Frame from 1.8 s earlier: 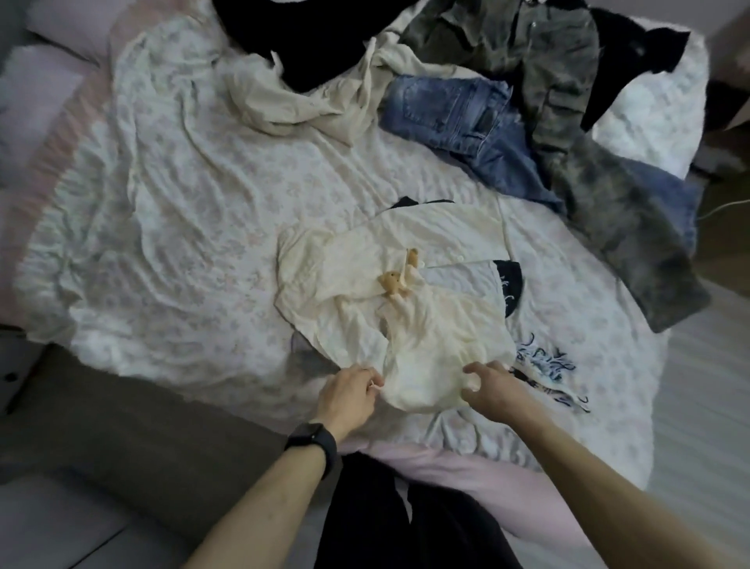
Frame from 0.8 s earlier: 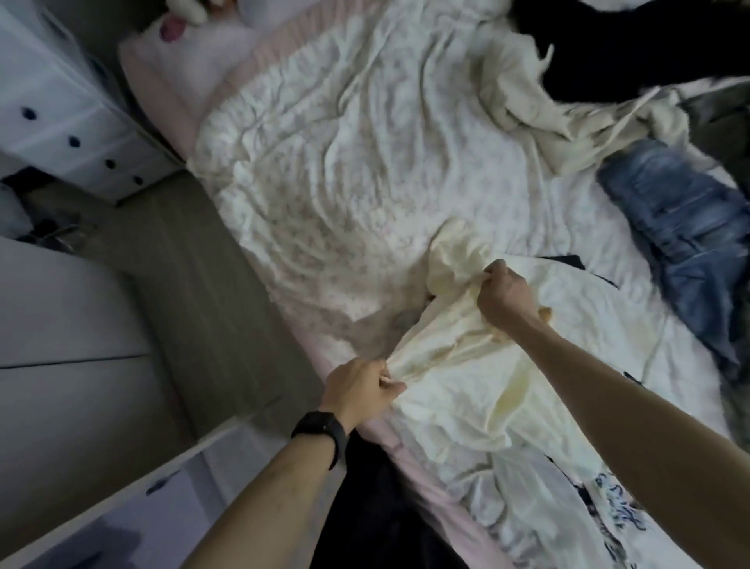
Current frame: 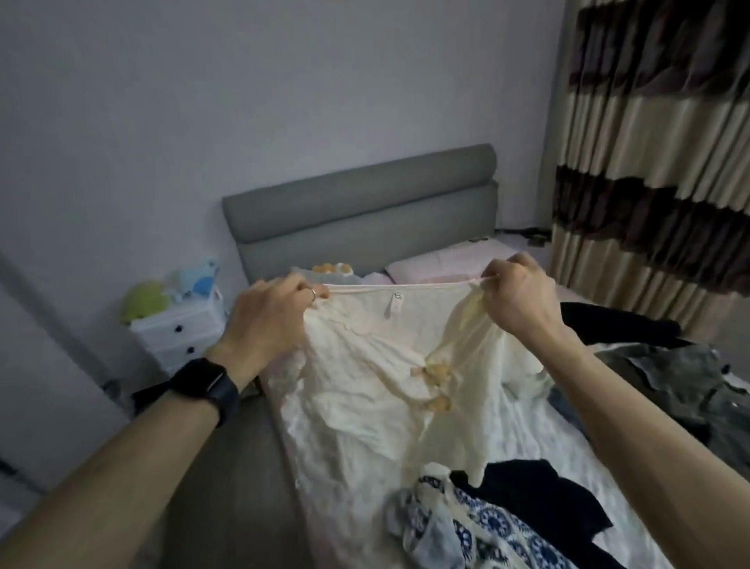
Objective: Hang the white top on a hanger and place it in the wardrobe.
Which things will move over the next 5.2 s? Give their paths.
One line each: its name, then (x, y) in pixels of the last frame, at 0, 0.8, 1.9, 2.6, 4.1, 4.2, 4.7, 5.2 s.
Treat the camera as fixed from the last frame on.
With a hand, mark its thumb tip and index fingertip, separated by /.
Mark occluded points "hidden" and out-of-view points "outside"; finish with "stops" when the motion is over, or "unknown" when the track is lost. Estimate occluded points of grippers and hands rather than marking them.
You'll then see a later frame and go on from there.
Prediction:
cream-white top with tan clasps: (398, 375) outside outside outside hidden hidden hidden hidden
left hand: (296, 306)/(318, 298) outside unknown
right hand: (495, 278)/(487, 276) (274, 471)/(254, 478) outside outside unknown

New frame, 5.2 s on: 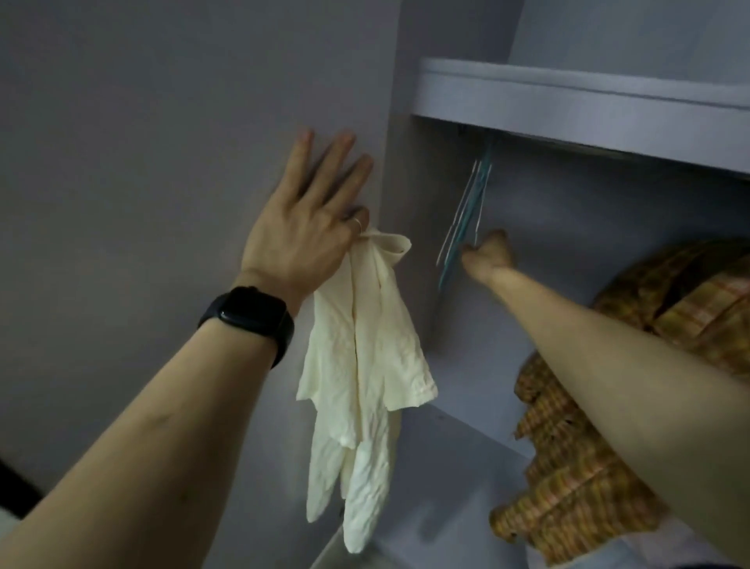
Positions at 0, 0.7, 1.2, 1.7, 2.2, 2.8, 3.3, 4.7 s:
cream-white top with tan clasps: (360, 375) (358, 380) (417, 381) (501, 542) outside (550, 567) (566, 550) (616, 453)
white wire hanger: (482, 211) (552, 221) (661, 321) (677, 367) outside (705, 457) outside outside
left hand: (354, 225)/(355, 202) (346, 224)/(353, 209) (443, 238)/(430, 248) (515, 382)/(544, 376) (574, 464)/(639, 416) (624, 448)/(595, 438) (465, 371)/(458, 378) (577, 163)/(581, 177)
right hand: (463, 245)/(493, 241) (554, 234)/(545, 255) (679, 409)/(715, 482) (743, 550)/outside outside/(749, 483) (579, 474)/(599, 482) outside outside

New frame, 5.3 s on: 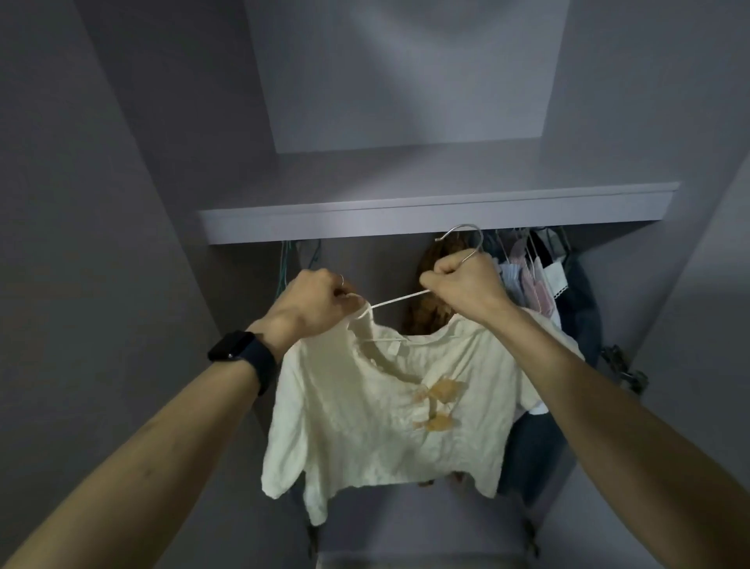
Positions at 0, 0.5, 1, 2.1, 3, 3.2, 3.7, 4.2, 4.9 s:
cream-white top with tan clasps: (404, 405) (409, 408) (402, 439) (379, 439) (369, 435) (375, 439) (391, 453) (430, 450) (428, 386)
white wire hanger: (428, 305) (412, 310) (398, 351) (383, 354) (352, 347) (369, 353) (384, 364) (412, 330) (421, 295)
left hand: (362, 295)/(352, 302) (422, 315)/(410, 307) (394, 323)/(396, 339) (377, 332)/(377, 342) (345, 319)/(353, 332) (359, 326)/(366, 340) (382, 337)/(385, 348) (376, 289)/(358, 242) (375, 224)/(356, 183)
right hand: (428, 284)/(452, 296) (406, 279)/(407, 295) (499, 344)/(497, 365) (457, 351)/(456, 351) (467, 345)/(467, 333) (433, 365)/(427, 364) (454, 389)/(445, 392) (469, 376)/(470, 390) (443, 331)/(450, 342)

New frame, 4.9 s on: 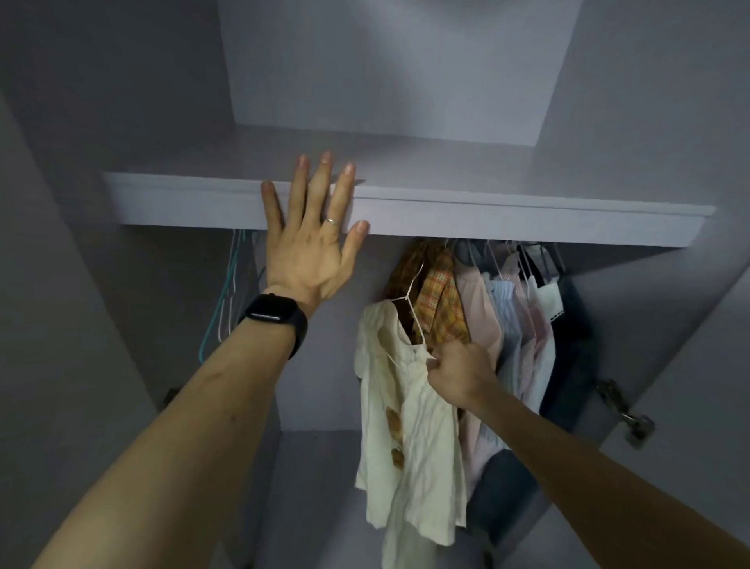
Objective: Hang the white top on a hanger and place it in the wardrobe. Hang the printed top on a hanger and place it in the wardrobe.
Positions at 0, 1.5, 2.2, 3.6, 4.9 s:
cream-white top with tan clasps: (408, 428) (411, 373) stops
white wire hanger: (408, 314) (432, 263) stops
left hand: (361, 221)/(341, 164) (362, 232)/(339, 171) (517, 523)/(515, 481) unknown
right hand: (430, 360)/(440, 376) (451, 284)/(448, 274) outside/(633, 560) unknown

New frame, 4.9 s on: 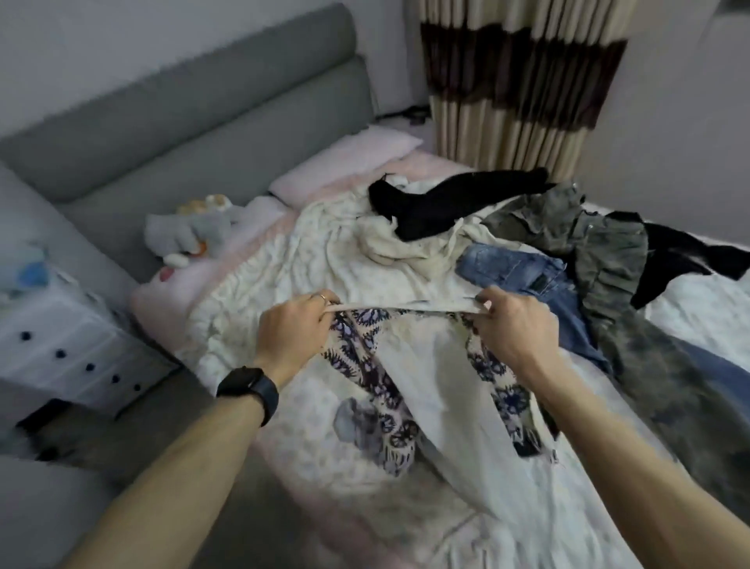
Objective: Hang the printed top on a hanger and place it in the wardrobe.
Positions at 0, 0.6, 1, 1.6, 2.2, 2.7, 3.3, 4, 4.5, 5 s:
blue and white printed top: (428, 375) (91, 398) outside outside outside outside hidden hidden hidden hidden
left hand: (327, 308)/(334, 302) outside outside outside outside unknown
right hand: (479, 312)/(480, 300) (272, 172)/(271, 155) outside/(3, 505) (43, 561)/(75, 540) outside outside outside unknown

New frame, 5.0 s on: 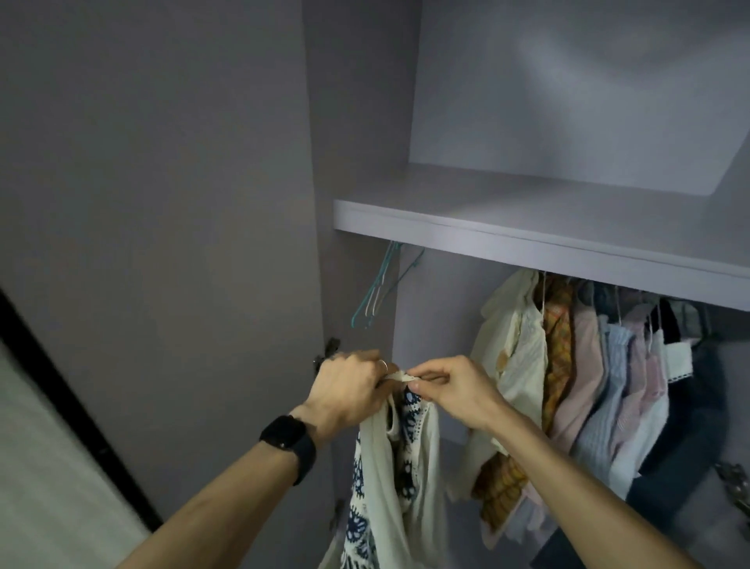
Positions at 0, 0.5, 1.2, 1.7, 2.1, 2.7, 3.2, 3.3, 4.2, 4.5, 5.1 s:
blue and white printed top: (393, 469) (330, 396) (308, 405) (303, 411) (306, 413) (315, 414) (361, 502) (372, 524) (364, 525) (388, 512) (420, 490)
teal hanger: (375, 287) (375, 287) (375, 287) (376, 274) (394, 276) (427, 341) (424, 418) (416, 426) (470, 493) (420, 469) (535, 476)
left hand: (403, 373)/(394, 370) (292, 325)/(303, 309) (303, 305)/(303, 297) (305, 311)/(310, 293) (305, 312)/(310, 297) (304, 315)/(308, 309) (380, 444)/(376, 438) (387, 462)/(385, 457) (394, 479)/(388, 473) (416, 462)/(400, 466) (366, 416)/(369, 408)
right hand: (411, 386)/(405, 375) (403, 333)/(403, 328) (339, 304)/(346, 313) (364, 295)/(365, 310) (392, 289)/(387, 309) (432, 344)/(425, 371) (505, 445)/(530, 490) (512, 464)/(537, 519) (490, 456)/(485, 487) (400, 471)/(407, 460) (522, 447)/(527, 455)

